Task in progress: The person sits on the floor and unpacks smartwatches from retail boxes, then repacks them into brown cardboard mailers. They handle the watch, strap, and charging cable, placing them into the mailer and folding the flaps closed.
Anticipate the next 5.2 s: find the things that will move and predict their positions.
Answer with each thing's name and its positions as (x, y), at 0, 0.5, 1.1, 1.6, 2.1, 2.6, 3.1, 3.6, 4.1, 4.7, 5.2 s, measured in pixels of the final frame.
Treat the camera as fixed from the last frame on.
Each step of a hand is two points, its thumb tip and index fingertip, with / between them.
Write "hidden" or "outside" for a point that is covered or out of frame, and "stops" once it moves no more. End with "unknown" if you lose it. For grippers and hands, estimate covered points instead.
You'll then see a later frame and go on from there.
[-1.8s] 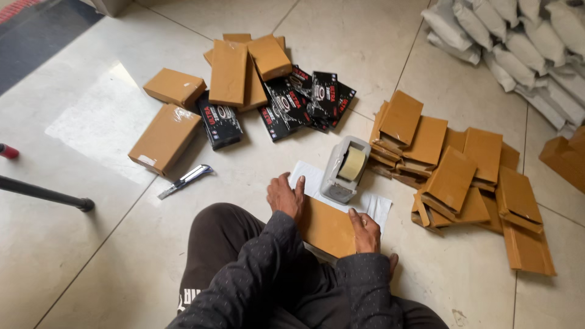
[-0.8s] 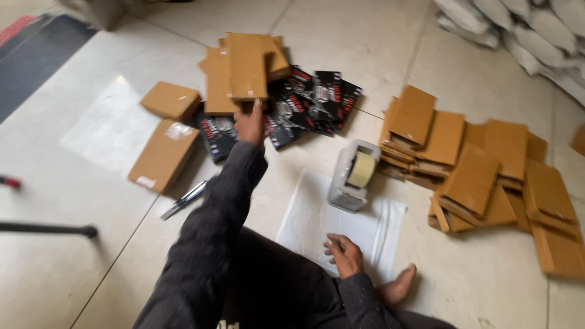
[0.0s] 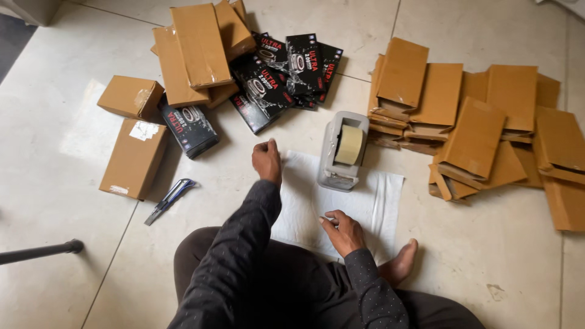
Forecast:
black ULTRA watch box lid: (261, 87) (264, 91) (292, 118) (349, 225) (305, 203) (308, 192) (314, 202) (312, 200) (315, 202) (313, 203) (293, 198)
white watch box tray: hidden hidden hidden hidden (309, 205) (312, 204) (315, 218) (310, 210) (313, 208) (318, 207) (310, 205)
left hand: (273, 137)/(271, 142) (268, 108)/(286, 115) (281, 144)/(292, 151) (324, 250)/(318, 255) (313, 204)/(301, 206) (310, 201)/(302, 213) (321, 211)/(304, 211) (313, 210)/(303, 217) (315, 213)/(304, 217) (316, 207)/(299, 201) (294, 196)/(275, 197)
right hand: (322, 218)/(329, 215) (320, 223)/(329, 218) (329, 198)/(322, 200) (342, 222)/(346, 217) (313, 226)/(316, 209) (312, 222)/(317, 215) (307, 232)/(315, 213) (314, 229)/(311, 215) (314, 225)/(316, 215) (322, 219)/(310, 217) (321, 231)/(312, 214)

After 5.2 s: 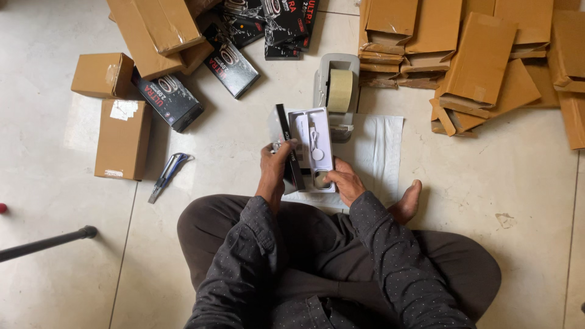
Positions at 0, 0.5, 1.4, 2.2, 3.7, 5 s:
black ULTRA watch box lid: (286, 148) (268, 149) (265, 156) stops
white watch box tray: (313, 150) (305, 146) (327, 154) (268, 120) (327, 179) (329, 177)
smartwatch body: (322, 179) (319, 182) (313, 188) hidden (363, 159) (370, 161)
white charging cable: (315, 146) hidden hidden hidden (293, 151) (293, 151)
left hand: (292, 144)/(275, 147) (278, 141)/(260, 149) (320, 172)/(308, 130) (255, 116)/(258, 119) (325, 163)/(329, 164) (327, 162)/(330, 161)
right hand: (327, 175)/(316, 159) (317, 185)/(324, 145) (340, 156)/(339, 141) (309, 198)/(312, 183) (395, 135)/(362, 149) (388, 139)/(355, 147)

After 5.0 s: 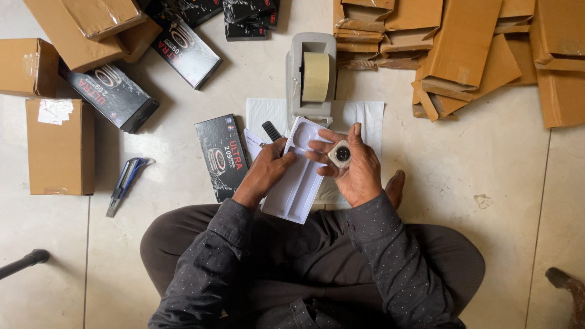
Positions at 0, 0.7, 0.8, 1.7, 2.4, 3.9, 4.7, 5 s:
white watch box tray: (298, 170) (301, 171) (301, 171) (297, 170) (319, 175) (326, 182) (323, 166) (325, 166)
smartwatch body: (342, 154) (365, 159) (366, 157) (328, 154) (342, 145) (343, 145) (313, 129) (313, 130)
left hand: (294, 154)/(297, 151) (296, 154)/(301, 152) (295, 153)/(299, 153) (292, 153)/(296, 151) (309, 165)/(312, 158) (316, 172)/(315, 167) (309, 161)/(312, 147) (312, 163)/(316, 146)
right hand: (360, 129)/(324, 136) (423, 130)/(346, 99) (418, 127)/(345, 101) (336, 143)/(325, 134) (370, 129)/(355, 113) (362, 129)/(351, 116) (337, 155)/(330, 130) (335, 157)/(324, 132)

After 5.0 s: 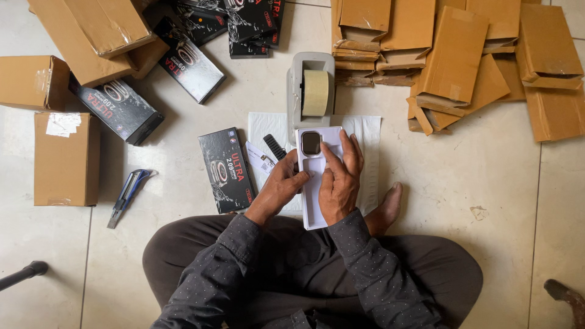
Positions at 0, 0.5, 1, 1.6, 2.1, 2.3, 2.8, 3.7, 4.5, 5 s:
white watch box tray: (322, 177) (295, 159) (232, 139) (232, 138) (245, 141) (248, 144) (283, 152) (303, 161) (225, 128) (240, 132)
smartwatch body: (311, 143) (288, 123) (205, 108) (204, 108) (219, 110) (223, 111) (263, 121) (283, 128) (190, 106) (208, 108)
white charging cable: (259, 155) hidden hidden (286, 182) (312, 189) (316, 173) (305, 164) (285, 169) (221, 147) (236, 150)
black ribbed watch strap: (275, 148) (275, 148) (275, 148) (275, 148) hidden hidden hidden hidden (283, 174) (311, 182)
left hand: (310, 174)/(313, 158) (273, 151)/(275, 135) (209, 135)/(210, 126) (212, 133)/(212, 124) (223, 135)/(224, 127) (226, 137)/(227, 128) (267, 151)/(266, 138) (284, 155)/(288, 146) (195, 124)/(204, 120) (212, 127)/(219, 121)
right hand: (331, 168)/(321, 145) (350, 155)/(346, 139) (286, 178)/(296, 163) (286, 186)/(291, 177) (306, 178)/(326, 178) (310, 179)/(322, 183) (315, 167)/(318, 158) (294, 173)/(301, 176) (285, 180)/(292, 171) (337, 175)/(319, 156)

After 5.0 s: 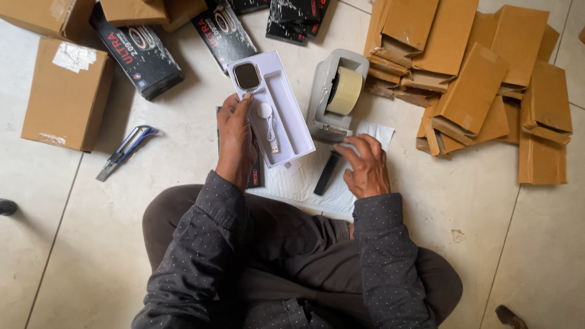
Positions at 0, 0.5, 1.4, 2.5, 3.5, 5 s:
white watch box tray: (271, 109) (274, 113) (322, 155) (275, 113) (297, 136) (240, 93)
smartwatch body: (246, 76) (252, 79) (319, 118) (255, 82) (285, 101) (208, 68)
white charging cable: (269, 125) (272, 128) (315, 168) (279, 137) (293, 157) (252, 118)
black ribbed watch strap: (326, 174) (324, 176) (333, 164) (290, 119) (308, 145) (259, 97)
black watch strap with buckle: hidden (331, 151) hidden (333, 160) (336, 154) (268, 109)
white folded paper leaflet: (291, 166) (291, 166) (291, 166) (291, 166) hidden (278, 158)
left hand: (247, 96)/(251, 92) (252, 99)/(256, 95) (313, 134)/(317, 134) (256, 104)/(258, 99) (281, 119)/(284, 115) (218, 92)/(220, 86)
right hand: (352, 171)/(341, 150) (319, 168)/(336, 167) (339, 160)/(347, 153) (335, 156)/(344, 158) (339, 152)/(339, 146) (279, 172)/(293, 161)

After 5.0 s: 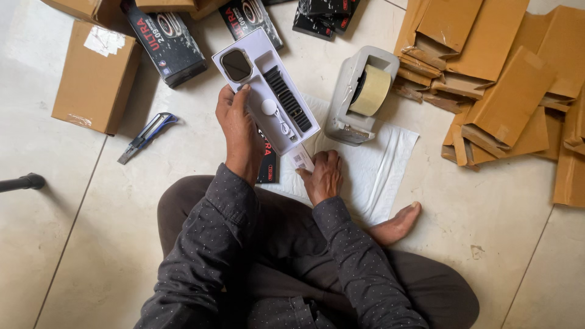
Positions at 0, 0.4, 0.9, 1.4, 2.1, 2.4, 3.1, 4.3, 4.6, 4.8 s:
white watch box tray: (267, 91) (279, 100) (293, 112) (291, 112) (293, 112) (291, 112) (293, 111) (332, 143) stops
smartwatch body: (237, 65) (252, 70) (271, 78) (269, 80) (271, 80) (268, 80) (273, 77) (324, 105) (330, 108) (330, 105)
white charging cable: (278, 118) (287, 126) (298, 136) (296, 137) (297, 136) (295, 136) (298, 136) hidden hidden hidden
black ribbed watch strap: (286, 97) (298, 108) (311, 121) (309, 121) (310, 121) (308, 120) (309, 120) (347, 147) stops
black watch strap with buckle: (294, 110) (304, 121) (316, 133) (313, 134) (314, 134) (312, 133) (314, 135) hidden hidden hidden
white folded paper leaflet: (301, 160) (341, 183) (328, 175) (325, 178) (324, 173) (322, 171) (361, 155) (331, 155) (328, 159) (327, 159)
left hand: (245, 90)/(248, 83) (258, 95)/(262, 88) (274, 101)/(277, 97) (272, 101)/(273, 96) (273, 102)/(276, 98) (271, 101)/(272, 97) (273, 99)/(276, 96) (330, 137)/(324, 124) (332, 140)/(326, 124) (331, 130)/(326, 121)
right hand: (300, 173)/(314, 163) (350, 179)/(350, 176) (329, 176)/(352, 187) (315, 180)/(345, 179) (314, 180)/(334, 172) (310, 180)/(336, 169) (376, 169)/(374, 164) (339, 159)/(361, 144) (338, 156)/(335, 138) (336, 153)/(334, 139)

